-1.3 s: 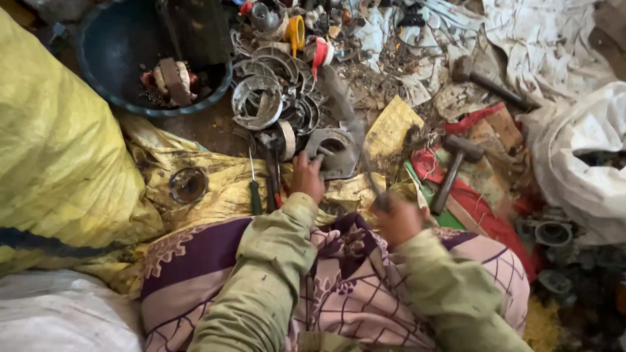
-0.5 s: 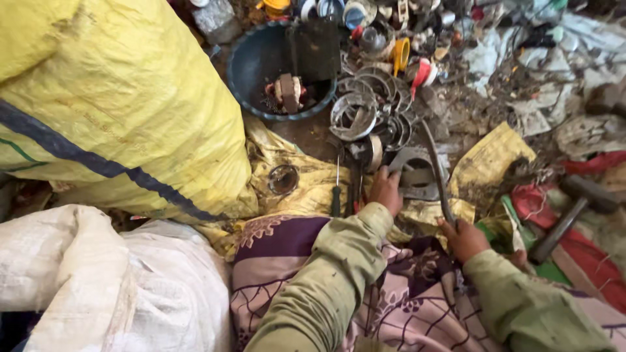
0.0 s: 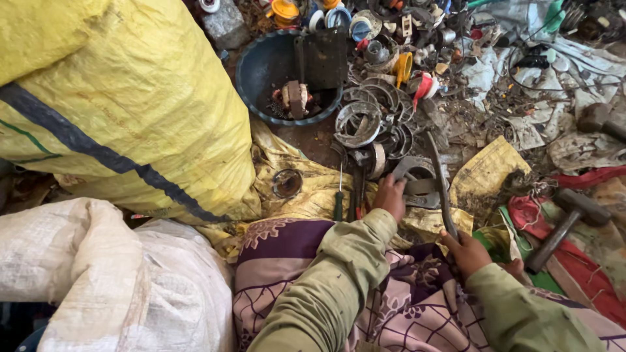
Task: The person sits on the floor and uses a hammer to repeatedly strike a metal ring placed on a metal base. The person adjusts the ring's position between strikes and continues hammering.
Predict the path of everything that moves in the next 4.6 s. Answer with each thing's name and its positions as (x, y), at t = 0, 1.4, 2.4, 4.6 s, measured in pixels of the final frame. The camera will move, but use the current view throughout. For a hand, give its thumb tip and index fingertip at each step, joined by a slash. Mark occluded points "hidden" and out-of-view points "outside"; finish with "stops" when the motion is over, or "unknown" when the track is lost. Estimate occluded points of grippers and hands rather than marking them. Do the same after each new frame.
curved metal billhook blade: (441, 188) (443, 188) (443, 186) outside
right hand: (443, 234)/(445, 244) (439, 228)/(448, 239) (435, 230)/(449, 234) (585, 224)/(568, 223)

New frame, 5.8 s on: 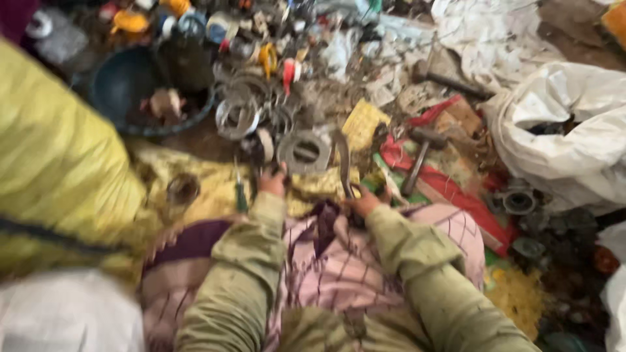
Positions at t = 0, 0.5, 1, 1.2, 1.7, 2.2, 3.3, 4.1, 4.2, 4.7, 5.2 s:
curved metal billhook blade: (344, 171) (360, 159) (358, 153) (360, 152) (356, 158) (350, 167) (326, 163) (315, 156) (322, 134) (320, 158) (486, 98)
curved metal half-ring: (279, 156) (250, 187) (130, 279) (35, 347) (417, 51) (297, 142) stops
left hand: (287, 161)/(285, 160) (244, 215)/(251, 212) (137, 326)/(139, 302) outside (402, 97)/(385, 64) (299, 158)/(288, 144) (292, 167)/(291, 156) (289, 168)/(293, 157) (290, 168)/(293, 157) (291, 164)/(293, 159) (293, 163)/(294, 159)
right hand: (339, 199)/(349, 185) (384, 151)/(380, 150) (401, 136)/(376, 137) (402, 137)/(373, 142) (398, 153)/(377, 153) (367, 169)/(355, 179) (339, 190)/(350, 191) (330, 191)/(339, 200) (337, 182)/(344, 190) (343, 192)/(342, 187) (418, 143)/(405, 148)

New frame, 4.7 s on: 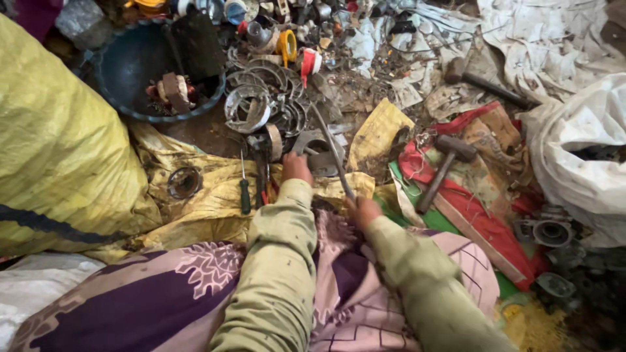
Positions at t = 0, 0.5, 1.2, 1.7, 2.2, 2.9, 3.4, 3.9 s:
curved metal billhook blade: (335, 156) (536, 114) (553, 102) (566, 92) (428, 102) (458, 89) (343, 133) (341, 161)
left hand: (304, 159)/(307, 154) (307, 159)/(308, 155) (308, 158)/(310, 154) (308, 159)/(310, 156) (307, 159)/(308, 157) (305, 159)/(308, 155) (315, 172)/(307, 158) (308, 159)/(310, 156)
right hand: (356, 195)/(356, 189) (446, 158)/(429, 161) (364, 187)/(368, 192) (462, 156)/(437, 155) (413, 160)/(403, 174) (424, 155)/(415, 159) (350, 180)/(360, 194) (343, 193)/(355, 204)

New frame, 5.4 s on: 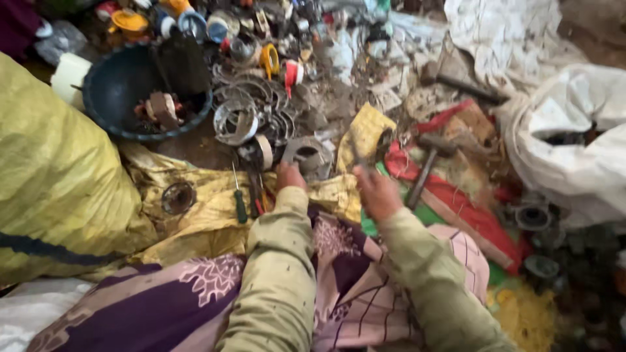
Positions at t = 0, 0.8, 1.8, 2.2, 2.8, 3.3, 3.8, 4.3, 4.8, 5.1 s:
curved metal billhook blade: (352, 147) (421, 84) (331, 163) (520, 100) (523, 87) (437, 86) (327, 141) (338, 172) (378, 138) (370, 170)
curved metal half-ring: (300, 146) (299, 146) (299, 145) (300, 146) (300, 146) (300, 145) (300, 145) (301, 145) (306, 158) (312, 152)
right hand: (363, 175)/(361, 182) (405, 150)/(396, 158) (345, 198)/(346, 201) (418, 153)/(408, 156) (423, 150)/(409, 156) (419, 150)/(414, 156) (348, 188)/(357, 200) (365, 161)/(368, 170) (370, 176)/(366, 192) (350, 186)/(352, 195)

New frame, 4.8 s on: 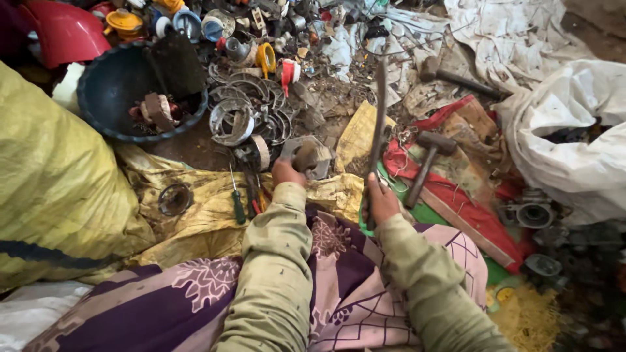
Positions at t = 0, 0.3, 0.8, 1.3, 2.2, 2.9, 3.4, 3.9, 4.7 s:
curved metal billhook blade: (377, 137) (370, 168) (363, 174) (353, 182) (354, 180) (355, 180) (353, 179) (353, 179) (364, 177)
curved metal half-ring: (305, 156) (311, 151) (268, 134) (318, 155) (303, 139) (336, 163) (345, 146) (349, 185) (326, 155)
left hand: (299, 167)/(296, 156) (309, 165)/(294, 151) (280, 146)/(278, 150) (312, 160)/(309, 163) (300, 146)/(299, 146) (328, 167)/(318, 160) (329, 151)/(335, 154) (345, 177)/(332, 165) (314, 158)/(313, 150)
right hand: (370, 175)/(366, 191) (349, 185)/(352, 194) (341, 191)/(343, 199) (333, 219)/(346, 214) (328, 215)/(337, 211) (329, 215)/(337, 210) (355, 181)/(357, 185) (362, 175)/(352, 177) (339, 211)/(354, 208)

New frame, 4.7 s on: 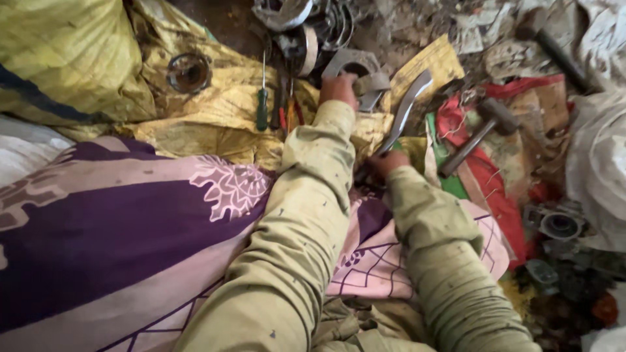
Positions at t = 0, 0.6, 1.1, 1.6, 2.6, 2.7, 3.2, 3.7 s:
curved metal billhook blade: (398, 125) (422, 122) (424, 122) (419, 121) (377, 119) (386, 126) (412, 93) (407, 80)
curved metal half-ring: (370, 85) (372, 92) (363, 77) (357, 87) (356, 86) (359, 86) stops
left hand: (355, 84)/(357, 74) (350, 84)/(354, 81) (350, 91)/(340, 78) (345, 98)/(342, 81) (337, 80)/(342, 77) (338, 81)/(343, 76) (340, 82)/(343, 79) (345, 76)/(348, 74)
right hand: (359, 152)/(373, 155) (409, 137)/(403, 141) (419, 133)/(414, 136) (414, 136)/(404, 136) (384, 150)/(376, 140) (384, 147)/(373, 143) (382, 146)/(403, 134) (412, 130)/(412, 139)

